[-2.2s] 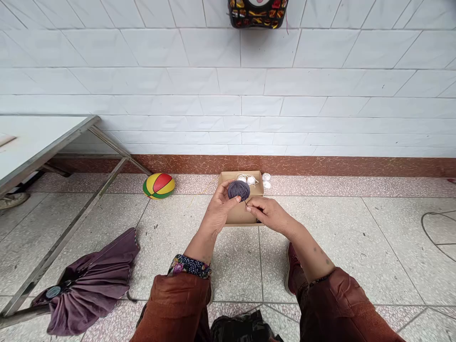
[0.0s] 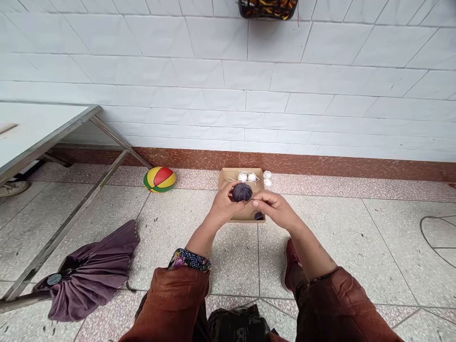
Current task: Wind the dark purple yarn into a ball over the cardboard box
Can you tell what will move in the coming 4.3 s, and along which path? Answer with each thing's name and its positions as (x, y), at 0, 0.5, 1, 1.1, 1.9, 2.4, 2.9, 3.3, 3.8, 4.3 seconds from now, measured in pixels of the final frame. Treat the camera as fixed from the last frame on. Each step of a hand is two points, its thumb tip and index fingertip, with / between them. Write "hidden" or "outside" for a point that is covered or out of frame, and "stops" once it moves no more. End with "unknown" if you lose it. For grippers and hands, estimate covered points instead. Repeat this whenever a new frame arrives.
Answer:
dark purple yarn ball: (242, 193) (245, 193) (245, 197) (249, 205) (241, 191) (249, 198) (238, 188) (253, 207) (241, 189) (252, 207)
left hand: (246, 203)/(245, 184) (247, 201)/(246, 180) (249, 208)/(246, 183) (251, 215)/(252, 186) (245, 200)/(236, 176) (248, 210)/(248, 180) (242, 196)/(233, 175) (254, 219)/(255, 186) (244, 198)/(236, 174) (252, 219)/(255, 186)
right hand: (252, 202)/(252, 208) (254, 196)/(254, 202) (253, 199)/(252, 205) (255, 196)/(253, 201) (245, 211)/(247, 216) (257, 190)/(256, 195) (241, 213)/(243, 218) (262, 185)/(261, 189) (243, 207)/(242, 211) (258, 189)/(259, 195)

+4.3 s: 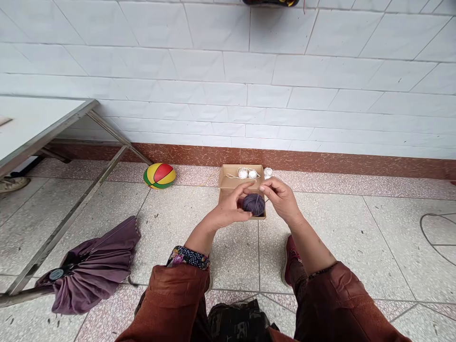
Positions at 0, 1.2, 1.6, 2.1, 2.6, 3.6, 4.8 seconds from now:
dark purple yarn ball: (253, 204) (249, 195) (254, 203) (247, 191) (249, 196) (237, 186) (254, 203)
left hand: (254, 216)/(256, 183) (249, 195)/(252, 178) (251, 204)/(257, 180) (244, 192)/(247, 180) (253, 202)/(244, 181) (242, 190)/(235, 182) (256, 214)/(254, 182)
right hand: (260, 186)/(260, 192) (258, 187)/(257, 193) (257, 187)/(257, 192) (256, 194)/(253, 195) (255, 192)/(254, 197) (250, 203)/(248, 207) (257, 189)/(256, 193)

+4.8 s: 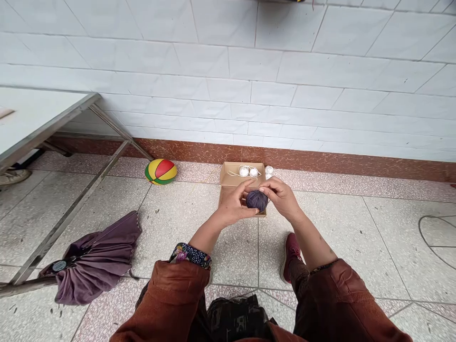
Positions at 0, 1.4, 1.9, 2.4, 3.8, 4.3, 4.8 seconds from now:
dark purple yarn ball: (256, 200) (246, 192) (247, 188) (257, 202) (246, 189) (251, 192) (240, 189)
left hand: (259, 212)/(257, 180) (252, 203)/(242, 172) (250, 198)/(241, 169) (256, 214)/(257, 179) (252, 199)/(242, 172) (253, 202)/(254, 181) (246, 192)/(242, 178)
right hand: (260, 186)/(259, 191) (252, 200)/(250, 204) (253, 193)/(251, 197) (261, 187)/(261, 190) (253, 202)/(252, 206) (257, 190)/(258, 195) (252, 200)/(250, 205)

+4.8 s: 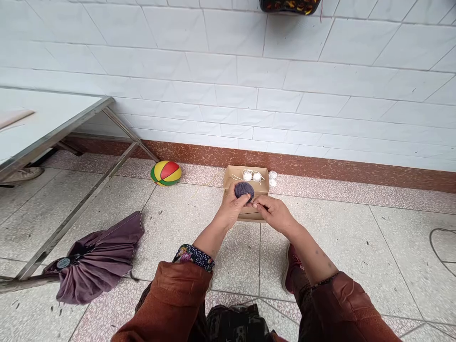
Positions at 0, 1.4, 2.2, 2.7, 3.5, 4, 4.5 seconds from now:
dark purple yarn ball: (244, 193) (246, 190) (260, 206) (245, 189) (248, 190) (262, 209) (249, 192)
left hand: (250, 196)/(246, 183) (245, 194)/(247, 176) (257, 209)/(261, 185) (252, 197)/(246, 177) (254, 198)/(250, 180) (262, 214)/(264, 187) (255, 201)/(251, 182)
right hand: (256, 205)/(253, 210) (256, 200)/(254, 205) (265, 192)/(263, 197) (255, 208)/(255, 213) (251, 209)/(250, 216) (267, 189)/(264, 194) (257, 205)/(255, 210)

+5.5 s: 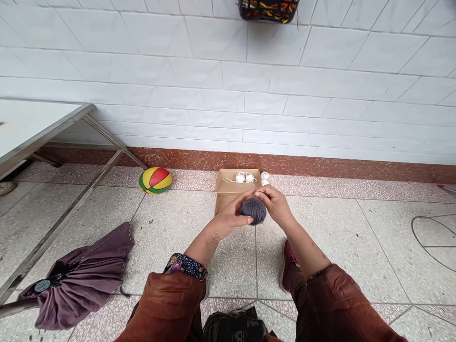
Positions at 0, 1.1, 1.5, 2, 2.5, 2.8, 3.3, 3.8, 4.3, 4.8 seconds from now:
dark purple yarn ball: (253, 211) (240, 196) (237, 192) (251, 206) (237, 193) (236, 195) (250, 200) (237, 194) (248, 201) (236, 193)
left hand: (253, 219)/(257, 192) (239, 199)/(243, 185) (240, 194)/(237, 182) (253, 209)/(251, 189) (238, 196)/(239, 187) (241, 201)/(238, 184) (248, 206)/(252, 188) (242, 200)/(239, 186) (243, 204)/(251, 190) (241, 199)/(238, 183)
right hand: (256, 194)/(254, 199) (253, 202)/(250, 203) (248, 211)/(246, 213) (258, 195)/(259, 197) (248, 206)/(247, 211) (246, 213)/(249, 220) (258, 194)/(257, 200) (246, 212)/(245, 218) (255, 195)/(254, 201) (247, 214)/(247, 219)

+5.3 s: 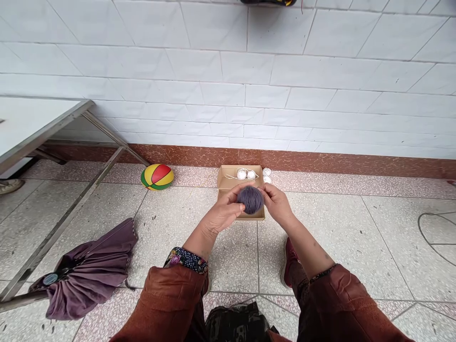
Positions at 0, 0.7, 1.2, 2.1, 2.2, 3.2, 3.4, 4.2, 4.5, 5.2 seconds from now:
dark purple yarn ball: (250, 200) (249, 201) (240, 189) (249, 198) (245, 194) (246, 194) (238, 191) (243, 191) stops
left hand: (247, 206)/(253, 184) (253, 211)/(251, 186) (242, 193)/(242, 180) (245, 200)/(254, 183) (245, 197)/(248, 183) (247, 200)/(249, 186) (243, 195)/(240, 182) (244, 196)/(242, 180) (245, 199)/(238, 180) (244, 198)/(245, 184)
right hand: (257, 190)/(256, 196) (256, 195)/(254, 200) (248, 205)/(247, 209) (260, 190)/(260, 196) (256, 195)/(255, 200) (255, 196)/(252, 200) (244, 210)/(243, 214) (250, 203)/(247, 207) (245, 211)/(246, 217) (253, 199)/(251, 204)

